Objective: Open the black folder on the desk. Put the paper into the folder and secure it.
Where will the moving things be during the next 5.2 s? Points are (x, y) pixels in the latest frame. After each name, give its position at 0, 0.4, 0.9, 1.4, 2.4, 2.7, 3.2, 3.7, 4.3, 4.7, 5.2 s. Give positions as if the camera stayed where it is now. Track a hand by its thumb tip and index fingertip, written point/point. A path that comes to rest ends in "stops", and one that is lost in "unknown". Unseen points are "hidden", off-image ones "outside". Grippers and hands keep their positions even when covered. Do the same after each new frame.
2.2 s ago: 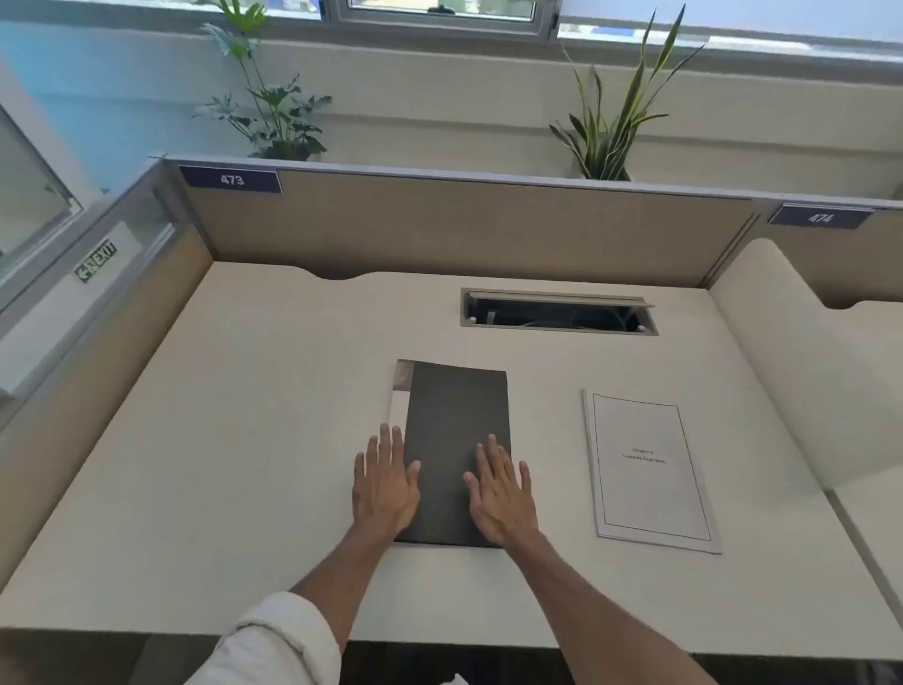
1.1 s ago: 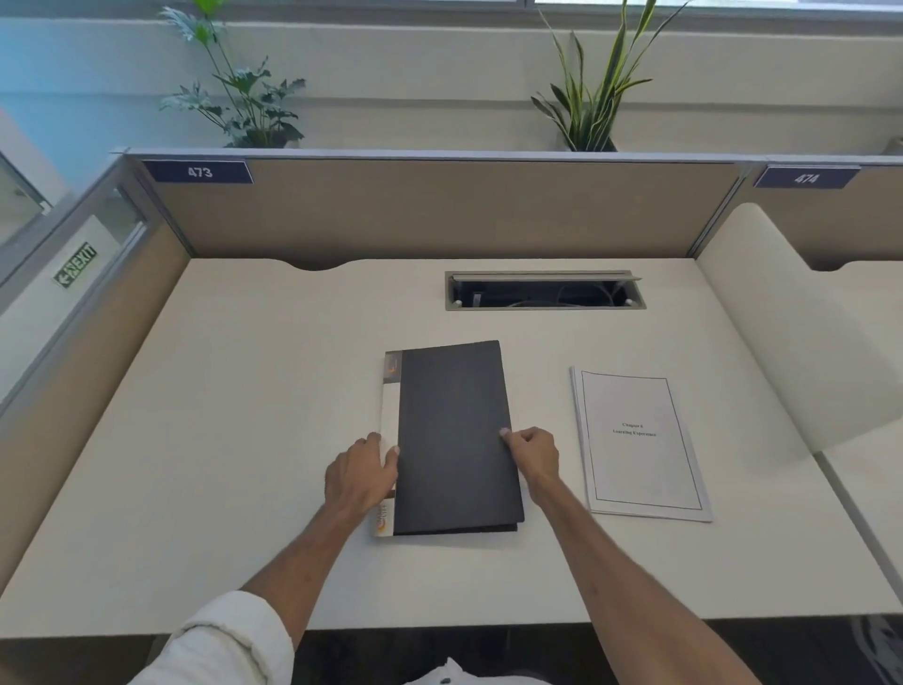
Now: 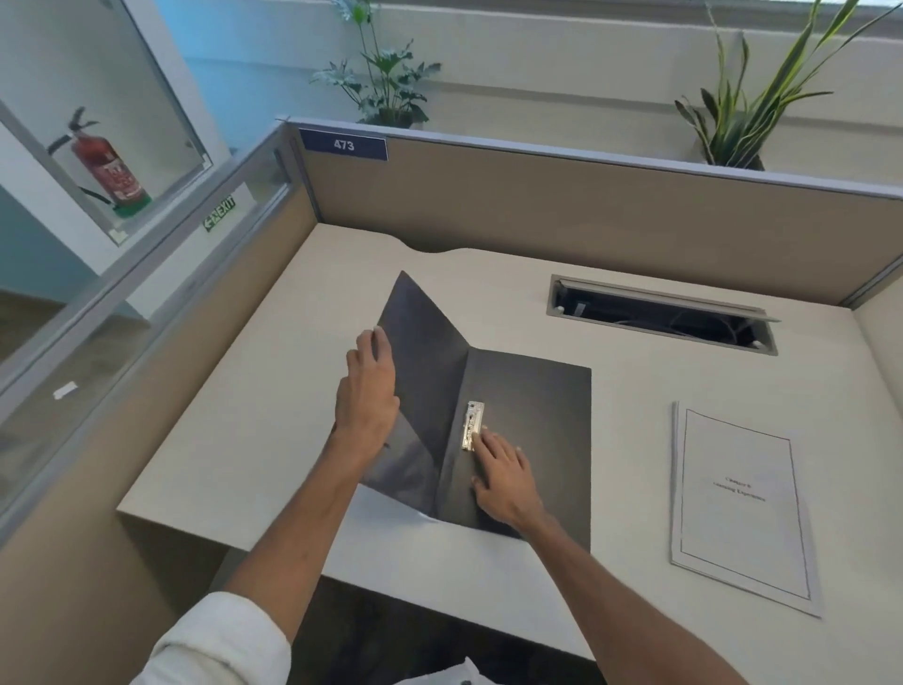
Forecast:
left hand: (389, 391)/(377, 327) (390, 417)/(376, 377) (414, 431)/(396, 398) (474, 431)/(465, 386) (468, 424)/(464, 396) (469, 422)/(481, 414) (477, 387)/(486, 383) (490, 397)/(486, 368) (638, 429)/(633, 396) (698, 473)/(679, 436) (691, 483)/(676, 465)
right hand: (476, 472)/(476, 427) (481, 484)/(486, 438) (482, 482)/(487, 437) (527, 455)/(538, 411) (524, 454)/(534, 411) (525, 453)/(536, 411) (524, 453)/(536, 411) (525, 454)/(537, 412) (691, 461)/(699, 429) (802, 522)/(821, 499) (805, 518)/(829, 523)

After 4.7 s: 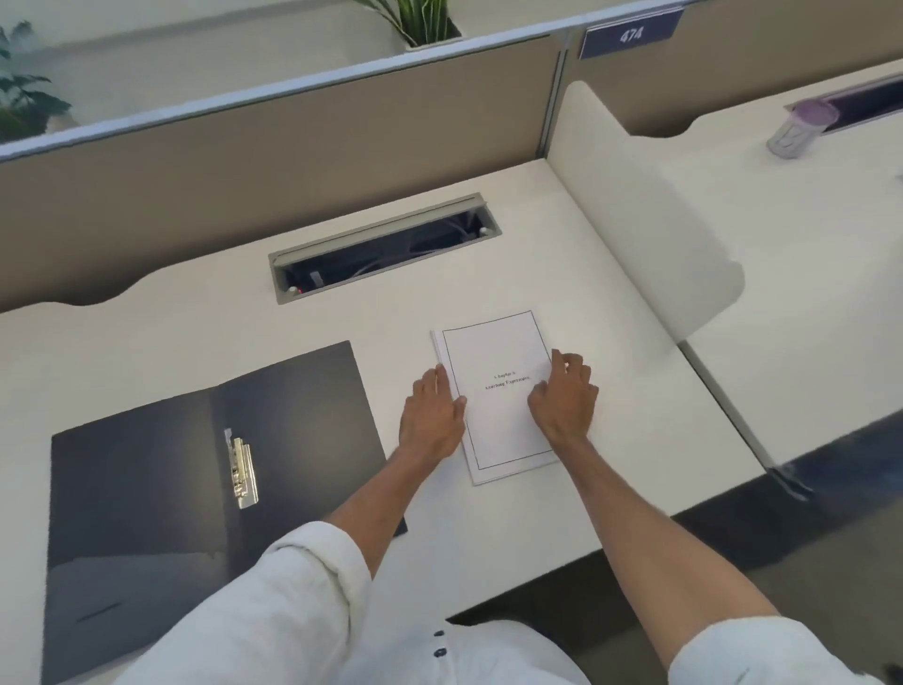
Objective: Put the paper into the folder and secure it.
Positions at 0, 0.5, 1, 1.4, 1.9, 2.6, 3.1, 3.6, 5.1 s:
white printed paper stack: (502, 394) (507, 393) (505, 388) (466, 378) (344, 419) (309, 453) (309, 453) (300, 457) (308, 452)
left hand: (459, 396)/(437, 368) (461, 406)/(447, 395) (447, 406)/(442, 395) (375, 404)/(379, 388) (250, 474)/(264, 459) (221, 523)/(232, 515) (216, 530)/(233, 514) (222, 544)/(222, 564) (298, 557)/(255, 485)
right hand: (549, 388)/(558, 357) (553, 380)/(573, 371) (553, 374)/(552, 364) (509, 374)/(514, 385) (384, 410)/(390, 417) (348, 443)/(342, 445) (345, 432)/(356, 427) (348, 442)/(361, 431) (284, 392)/(273, 375)

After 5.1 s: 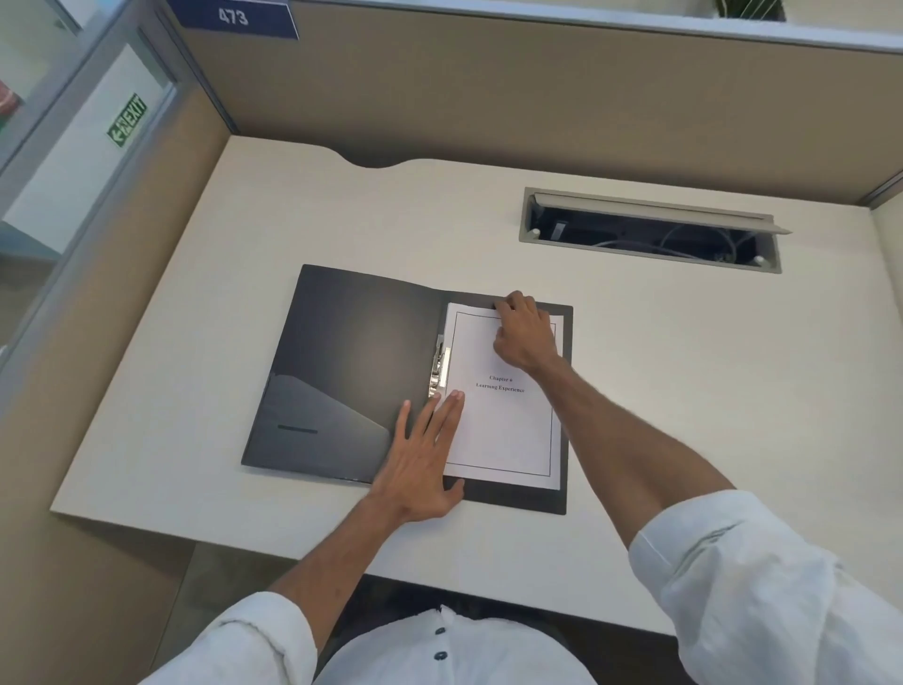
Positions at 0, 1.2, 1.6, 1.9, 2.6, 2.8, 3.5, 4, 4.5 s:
left hand: (467, 481)/(458, 399) (467, 476)/(453, 399) (466, 470)/(449, 394) (442, 431)/(415, 395) (445, 440)/(431, 422) (446, 440)/(436, 421) (424, 422)/(419, 417) (425, 375)/(433, 337) (424, 357)/(447, 327)
right hand: (514, 330)/(505, 308) (509, 324)/(498, 307) (512, 324)/(502, 298) (564, 367)/(564, 345) (566, 408)/(566, 393) (564, 412)/(557, 413) (533, 399)/(541, 369) (491, 410)/(493, 368) (489, 411)/(494, 368)

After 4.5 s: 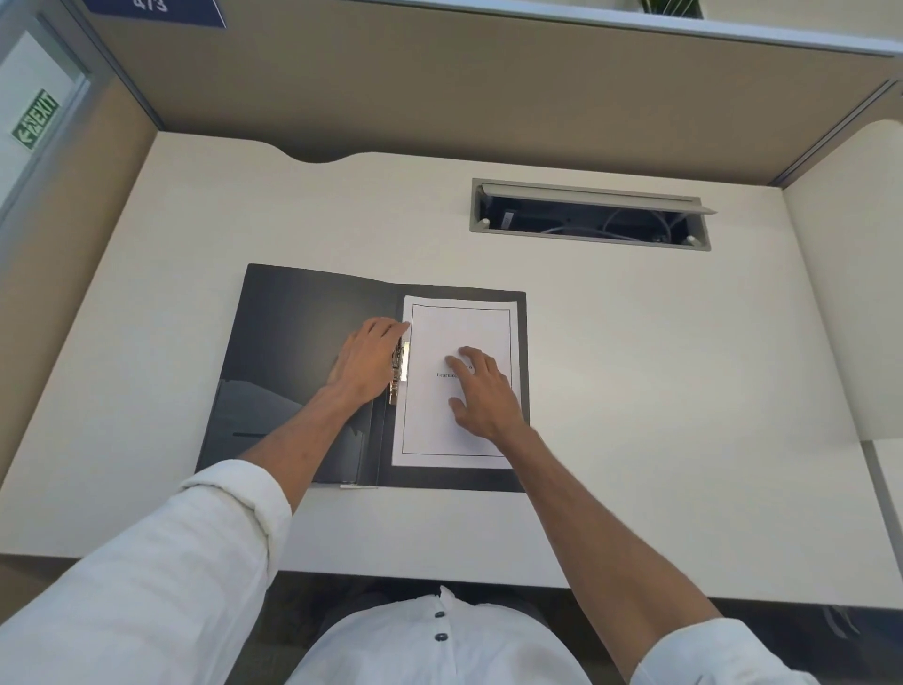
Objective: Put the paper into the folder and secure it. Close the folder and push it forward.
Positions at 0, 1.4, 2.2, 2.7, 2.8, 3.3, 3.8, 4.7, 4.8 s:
black folder: (375, 376) (375, 376) (375, 376) (379, 383) (378, 384) (369, 395) (441, 396) (473, 387) (473, 386)
left hand: (382, 351)/(403, 319) (392, 391)/(373, 353) (353, 393)/(336, 355) (247, 397)/(202, 367) (238, 395)/(195, 366) (210, 370)/(227, 332) (411, 392)/(416, 339) (448, 424)/(439, 374) (451, 427)/(437, 374)
right hand: (451, 399)/(452, 356) (456, 397)/(454, 356) (449, 395)/(441, 352) (328, 416)/(317, 370) (322, 419)/(313, 370) (318, 401)/(326, 357) (442, 335)/(420, 340) (532, 421)/(533, 381) (532, 417)/(533, 376)

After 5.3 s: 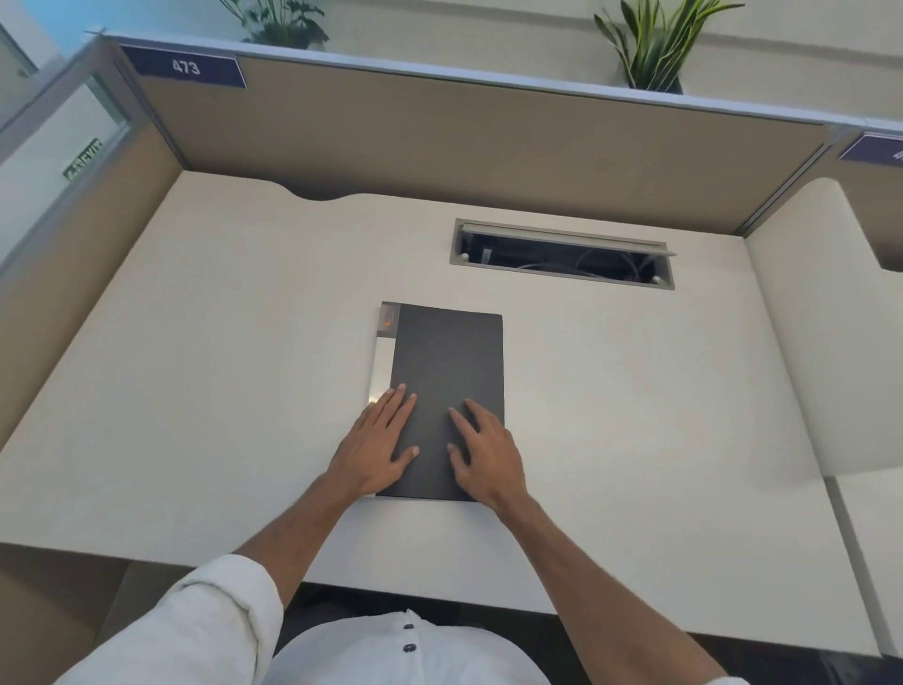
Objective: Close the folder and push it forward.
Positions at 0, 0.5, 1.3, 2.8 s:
black folder: (439, 400) (395, 372) (380, 290) (391, 252)
left hand: (418, 443)/(409, 390) (367, 410)/(354, 361) (340, 321)/(336, 285) (357, 276)/(352, 247)
right hand: (453, 443)/(457, 407) (404, 414)/(414, 374) (386, 324)/(397, 294) (393, 284)/(406, 257)

